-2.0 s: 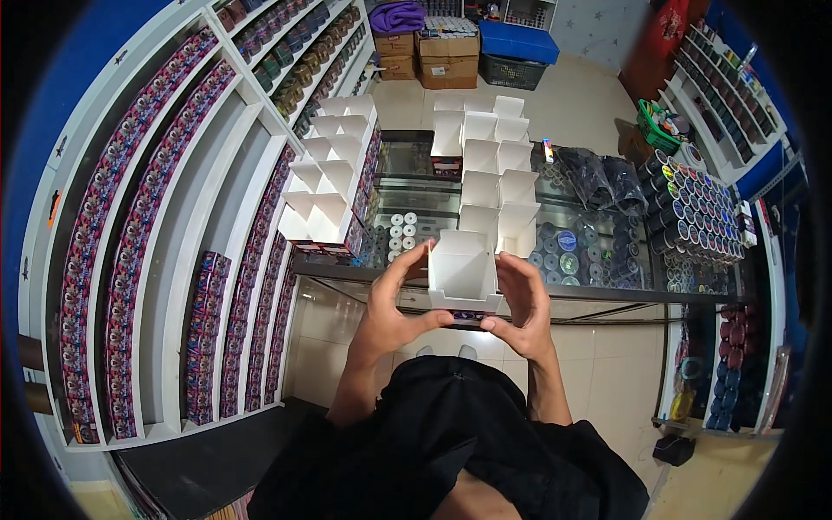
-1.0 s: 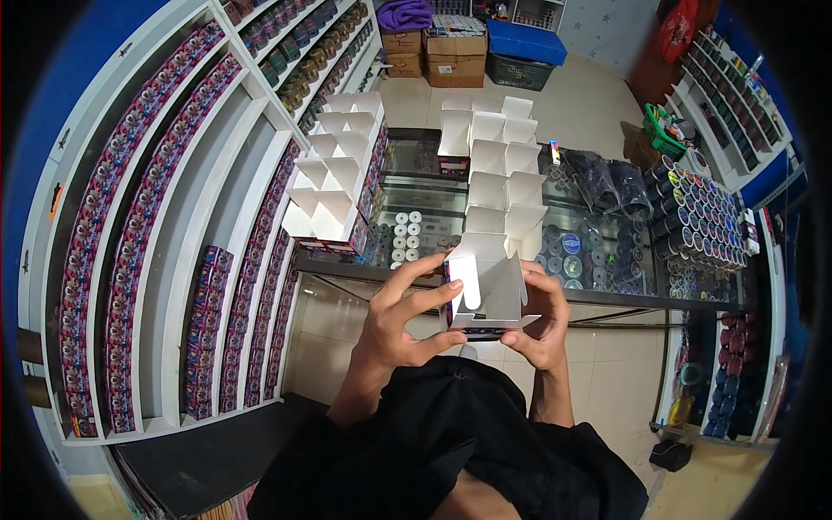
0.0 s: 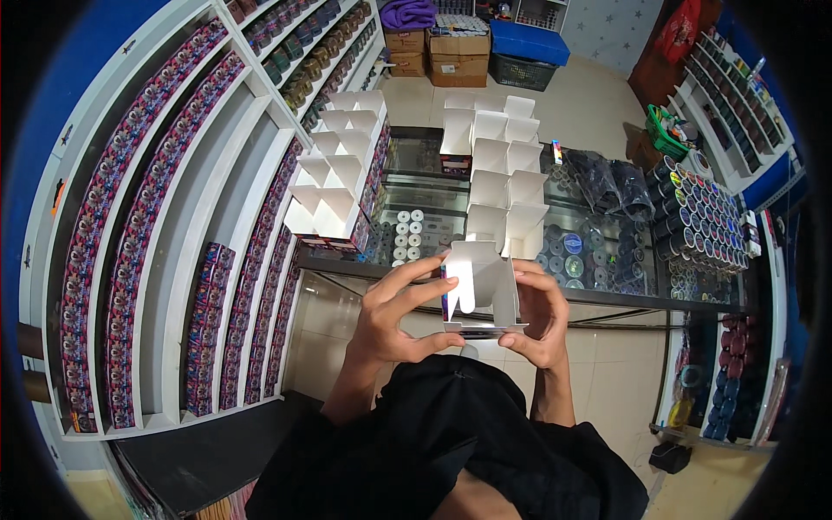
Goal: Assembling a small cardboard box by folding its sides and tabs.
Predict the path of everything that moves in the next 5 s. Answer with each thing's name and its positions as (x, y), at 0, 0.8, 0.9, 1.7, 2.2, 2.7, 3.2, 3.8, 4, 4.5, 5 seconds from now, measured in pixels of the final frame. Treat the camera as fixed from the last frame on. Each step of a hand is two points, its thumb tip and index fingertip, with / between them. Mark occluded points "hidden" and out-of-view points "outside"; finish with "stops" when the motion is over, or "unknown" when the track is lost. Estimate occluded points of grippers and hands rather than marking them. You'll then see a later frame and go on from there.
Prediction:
small printed cardboard box with white flaps: (481, 290) (461, 297) (459, 297) (495, 288) (494, 287) (489, 290) (483, 289) (485, 287) (486, 287) (475, 284) (471, 293)
left hand: (464, 339)/(455, 284) (439, 293)/(430, 267) (440, 291)/(429, 271) (478, 348)/(474, 297) (479, 337)/(460, 267) (468, 339)/(458, 272) (463, 341)/(457, 279) (467, 338)/(463, 290) (469, 337)/(464, 292) (461, 333)/(449, 284) (454, 339)/(455, 284)
right hand: (496, 345)/(513, 274) (480, 330)/(500, 278) (481, 330)/(498, 279) (516, 323)/(515, 265) (520, 327)/(517, 267) (504, 344)/(523, 269) (499, 350)/(515, 280) (501, 346)/(517, 276) (500, 345)/(517, 275) (488, 345)/(501, 283) (491, 346)/(490, 289)

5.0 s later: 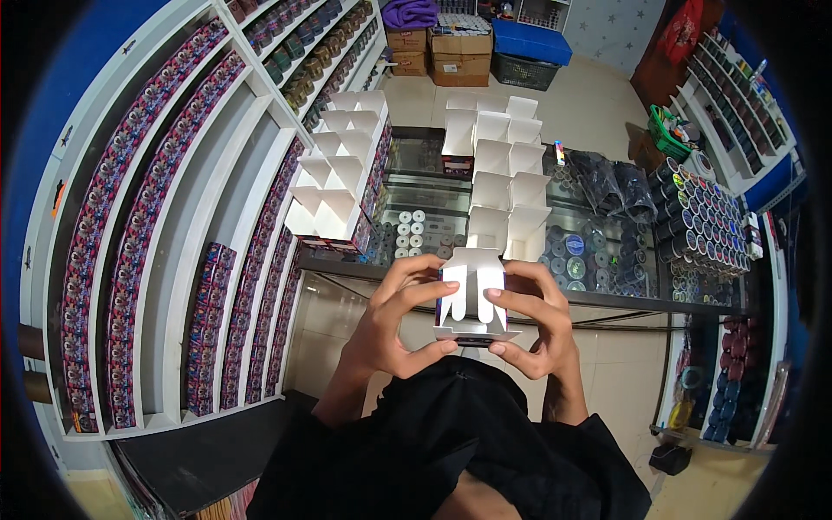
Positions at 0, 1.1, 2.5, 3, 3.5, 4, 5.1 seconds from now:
small printed cardboard box with white flaps: (472, 296) (473, 293) (467, 304) (469, 303) (473, 283) (471, 275) (466, 278)
left hand: (455, 343)/(456, 288) (457, 338)/(452, 295) (446, 349)/(446, 287) (446, 348)/(449, 289) (458, 336)/(438, 265) (439, 312)/(428, 252) (447, 292)/(416, 255)
right hand: (492, 350)/(491, 293) (491, 342)/(493, 293) (488, 355)/(490, 288) (490, 352)/(491, 291) (487, 331)/(508, 269) (486, 323)/(502, 272) (486, 299)/(508, 253)

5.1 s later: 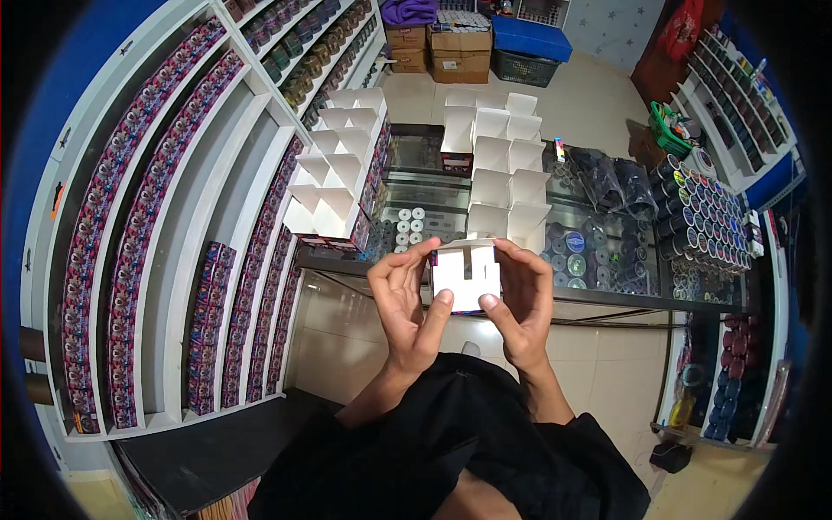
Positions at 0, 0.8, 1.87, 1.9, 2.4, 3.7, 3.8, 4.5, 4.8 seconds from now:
small printed cardboard box with white flaps: (465, 277) (466, 280) (463, 278) (462, 280) (455, 301) (464, 291) (463, 294) stops
left hand: (447, 291)/(415, 254) (465, 297)/(416, 250) (451, 318)/(424, 236) (454, 322)/(434, 248) (454, 339)/(421, 297) (473, 332)/(473, 282) (472, 331)/(473, 287) (462, 329)/(443, 278) (451, 307)/(425, 290)
right hand: (486, 298)/(509, 251) (469, 310)/(504, 236) (478, 327)/(519, 248) (477, 328)/(517, 248) (477, 344)/(470, 285) (478, 340)/(496, 274) (480, 338)/(498, 271) (481, 345)/(500, 277) (480, 347)/(501, 278)

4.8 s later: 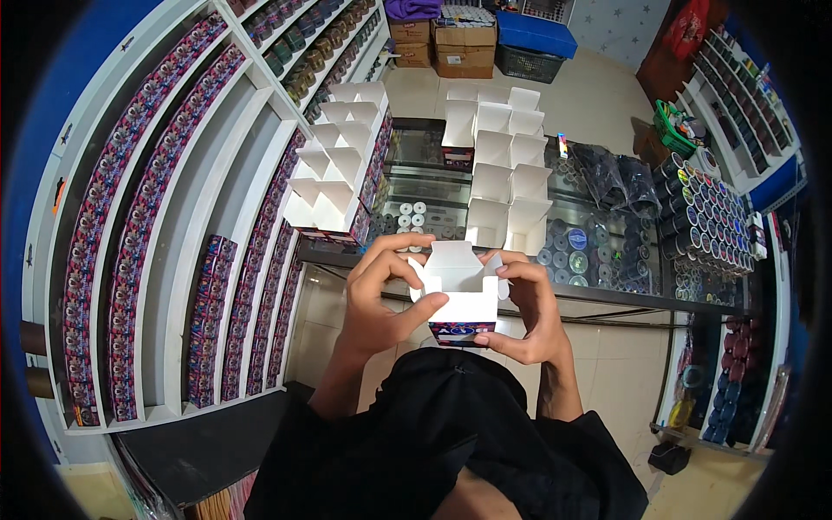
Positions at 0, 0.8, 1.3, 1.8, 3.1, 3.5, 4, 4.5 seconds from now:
small printed cardboard box with white flaps: (460, 294) (461, 290) (460, 276) (456, 274) (470, 276) (459, 278) (458, 292) (459, 295)
left hand: (447, 303)/(421, 285) (458, 308)/(459, 298) (455, 290)/(429, 242) (450, 287)/(424, 236) (464, 296)/(428, 230) (467, 326)/(443, 246) (466, 328)/(455, 278) (463, 334)/(461, 290)
right hand: (477, 343)/(499, 274) (475, 337)/(495, 272) (472, 327)/(494, 250) (473, 316)/(482, 290) (485, 312)/(494, 268) (474, 319)/(509, 236) (476, 329)/(493, 253) (476, 336)/(502, 249)

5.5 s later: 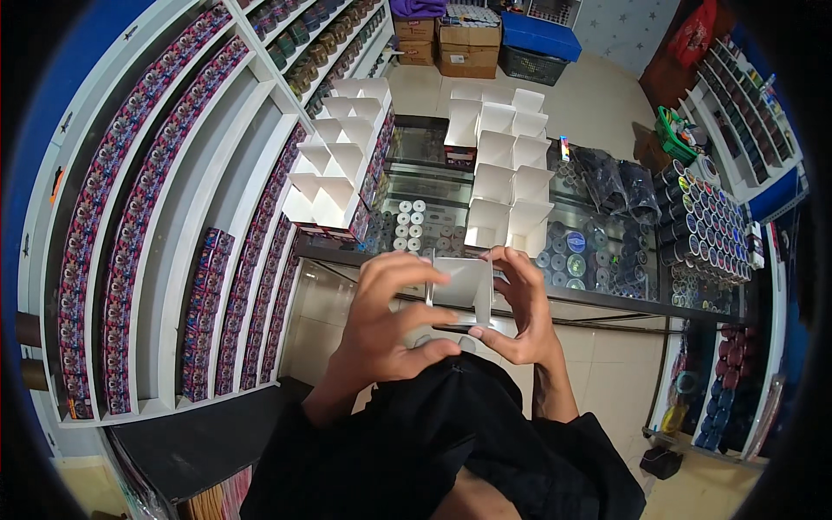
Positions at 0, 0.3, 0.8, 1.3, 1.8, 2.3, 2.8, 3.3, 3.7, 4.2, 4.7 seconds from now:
small printed cardboard box with white flaps: (460, 291) (463, 295) (459, 305) (442, 329) (441, 333) (441, 329) (438, 322) (438, 322) (437, 326) (462, 290) (437, 320)
left hand: (459, 350)/(448, 315) (454, 339)/(436, 288) (446, 341)/(423, 309) (440, 306)/(439, 290) (444, 309)/(442, 296) (450, 303)/(441, 290) (419, 301)/(420, 288) (415, 305)/(416, 289) (416, 309)/(416, 296) (406, 261)/(434, 242) (416, 348)/(439, 273)
right hand: (475, 332)/(500, 253) (474, 336)/(492, 276) (478, 343)/(499, 284) (469, 361)/(476, 314) (470, 363)/(474, 323) (469, 361)/(471, 318) (467, 355)/(467, 312) (467, 356)/(469, 309) (465, 358)/(467, 311) (474, 333)/(498, 271) (466, 340)/(464, 305)

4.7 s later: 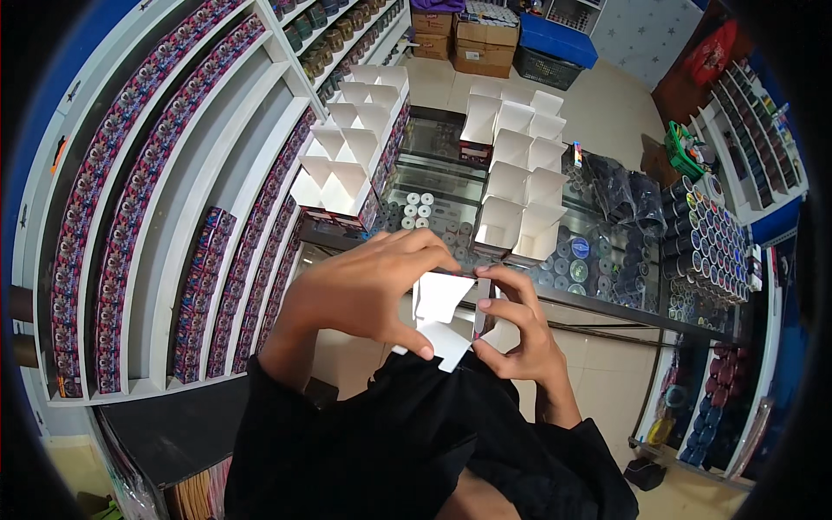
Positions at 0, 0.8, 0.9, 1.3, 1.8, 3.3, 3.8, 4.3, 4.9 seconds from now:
small printed cardboard box with white flaps: (449, 316) (445, 314) (445, 315) (446, 305) (487, 270) (483, 283) (476, 284) (468, 278) (476, 291)
left hand: (426, 343)/(454, 268) (440, 307)/(445, 276) (444, 299)/(442, 277) (449, 268)/(437, 256) (460, 307)/(449, 232) (468, 336)/(450, 246) (460, 345)/(456, 248) (467, 338)/(457, 237) (463, 355)/(456, 249)
right hand: (475, 338)/(479, 302) (476, 340)/(478, 306) (475, 341)/(477, 307) (472, 345)/(477, 305) (487, 324)/(522, 256) (488, 331)/(522, 268) (485, 335)/(506, 277) (478, 335)/(492, 280) (489, 351)/(498, 298)

